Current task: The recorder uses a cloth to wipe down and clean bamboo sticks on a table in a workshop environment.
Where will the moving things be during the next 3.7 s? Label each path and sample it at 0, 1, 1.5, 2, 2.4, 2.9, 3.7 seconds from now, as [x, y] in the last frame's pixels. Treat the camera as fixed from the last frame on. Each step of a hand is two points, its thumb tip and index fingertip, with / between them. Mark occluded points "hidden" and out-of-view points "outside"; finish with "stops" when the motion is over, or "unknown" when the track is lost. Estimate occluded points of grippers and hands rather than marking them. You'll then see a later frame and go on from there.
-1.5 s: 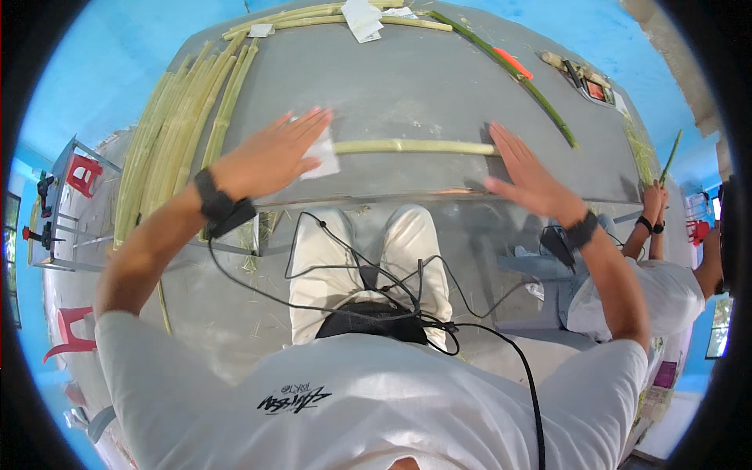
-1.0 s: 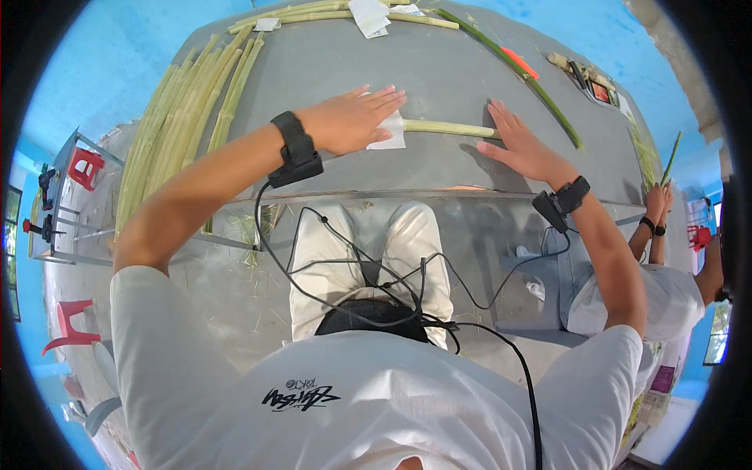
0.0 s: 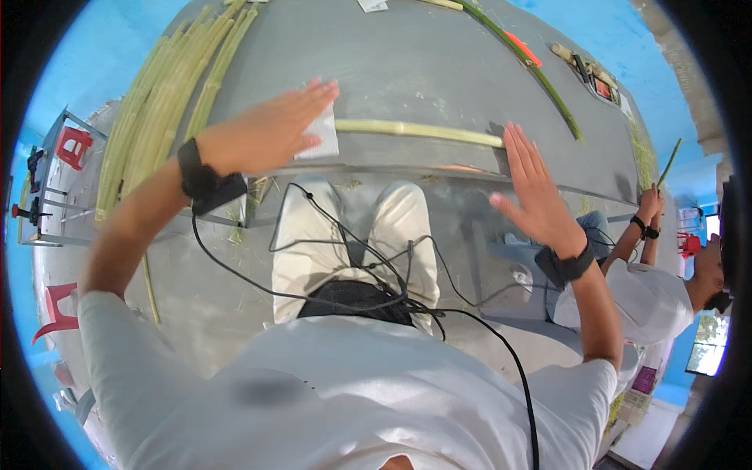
white wiping cloth: [322, 133] [389, 99] [369, 111] stops
pale peeled bamboo stick: [385, 127] [437, 204] [385, 241] [307, 308] stops
left hand: [316, 137]/[337, 91] [382, 108]/[375, 61] [348, 133]/[335, 88] outside/[358, 463] outside/[320, 462] outside/[312, 466] outside
right hand: [491, 192]/[509, 129] [480, 118]/[490, 93] [481, 117]/[489, 95] [493, 117]/[497, 95] [492, 115]/[498, 89] stops

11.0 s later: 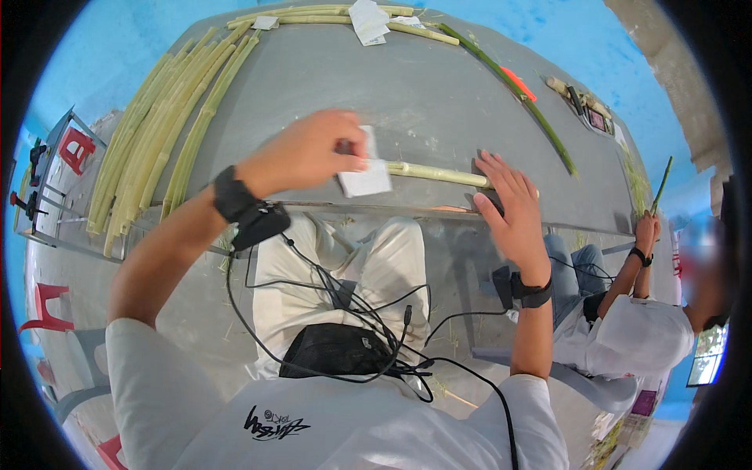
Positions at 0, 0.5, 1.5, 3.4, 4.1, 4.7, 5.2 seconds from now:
white wiping cloth: [367, 167] [336, 168] [340, 161] [345, 166] [347, 166] [346, 163] [345, 158]
left hand: [358, 167]/[349, 158] [329, 169]/[316, 163] [332, 183]/[336, 156] [330, 186]/[338, 166] [327, 184]/[340, 165] [325, 181]/[338, 160] [315, 174]/[330, 153]
right hand: [479, 195]/[484, 161] [481, 196]/[485, 162] [479, 189]/[491, 161] [485, 185]/[494, 167] [487, 183]/[494, 166] [489, 181]/[496, 166] [491, 196]/[498, 182]

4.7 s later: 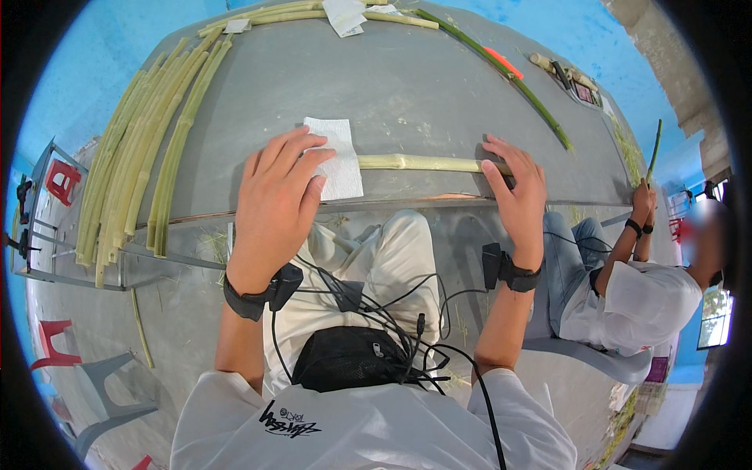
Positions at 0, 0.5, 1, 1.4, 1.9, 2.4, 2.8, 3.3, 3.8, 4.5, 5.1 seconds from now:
white wiping cloth: [337, 159] [331, 156] [316, 159] [311, 160] [325, 162] [327, 159] stops
pale peeled bamboo stick: [385, 161] [388, 160] [375, 163] [371, 167] [382, 167] [379, 163] stops
left hand: [316, 181]/[328, 157] [305, 175]/[319, 150] [295, 176]/[305, 150] [292, 170]/[298, 149] [295, 182]/[308, 158] [302, 180]/[315, 158] [306, 180]/[317, 157] stops
right hand: [485, 164]/[490, 148] [489, 178]/[495, 164] [505, 187]/[541, 153] [513, 193]/[534, 170] [495, 181]/[505, 166] [457, 201]/[470, 200] [448, 200]/[450, 149] [442, 198]/[445, 147] [442, 194]/[440, 157] [444, 189]/[454, 164] [443, 189]/[452, 166]

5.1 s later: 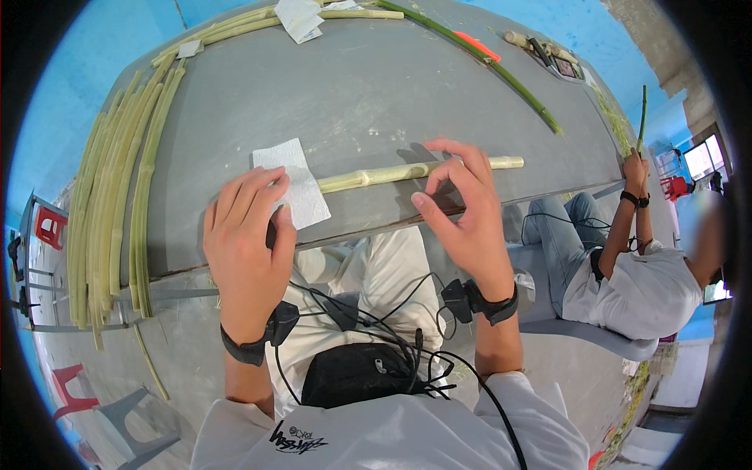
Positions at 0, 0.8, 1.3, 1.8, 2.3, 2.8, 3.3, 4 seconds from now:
white wiping cloth: [295, 183] [296, 180] [298, 180] [295, 174] [298, 175] [279, 192] [328, 178] [342, 163]
pale peeled bamboo stick: [350, 180] [355, 176] [349, 178] [350, 173] [353, 169] [343, 184] [374, 171] [386, 151]
left hand: [276, 211]/[281, 183] [280, 203]/[283, 179] [285, 204]/[286, 181] [282, 197]/[288, 168] [286, 198]/[288, 172] [265, 210]/[259, 195] [316, 189]/[302, 177] [329, 166]/[314, 154]
right hand: [425, 200]/[432, 174] [393, 227]/[378, 165] [387, 248]/[376, 176] [392, 242]/[385, 174] [413, 206]/[416, 148] [477, 182]/[471, 150] [435, 195]/[453, 129] [437, 155]/[435, 110]

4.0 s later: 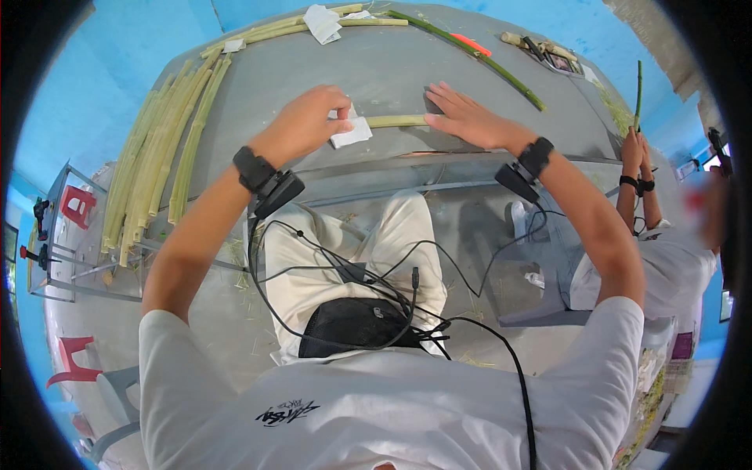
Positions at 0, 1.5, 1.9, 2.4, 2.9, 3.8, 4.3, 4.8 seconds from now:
white wiping cloth: [351, 127] [326, 137] [337, 142] [301, 129] [306, 121] [269, 136] [298, 125] [334, 113]
pale peeled bamboo stick: [388, 121] [357, 133] [357, 134] [349, 124] [350, 115] [349, 124] [348, 122] [357, 111]
left hand: [342, 128]/[330, 120] [320, 141]/[312, 128] [327, 148]/[324, 132] [298, 140]/[288, 124] [298, 130]/[290, 114] [269, 144]/[256, 132] [298, 133]/[280, 124] [329, 121]/[311, 110]
right hand: [429, 125]/[432, 94] [429, 137]/[413, 91] [436, 132]/[423, 93] [436, 134]/[422, 97] [430, 122]/[420, 86] [443, 142]/[434, 107] [441, 139]/[430, 99] [427, 121]/[427, 86]

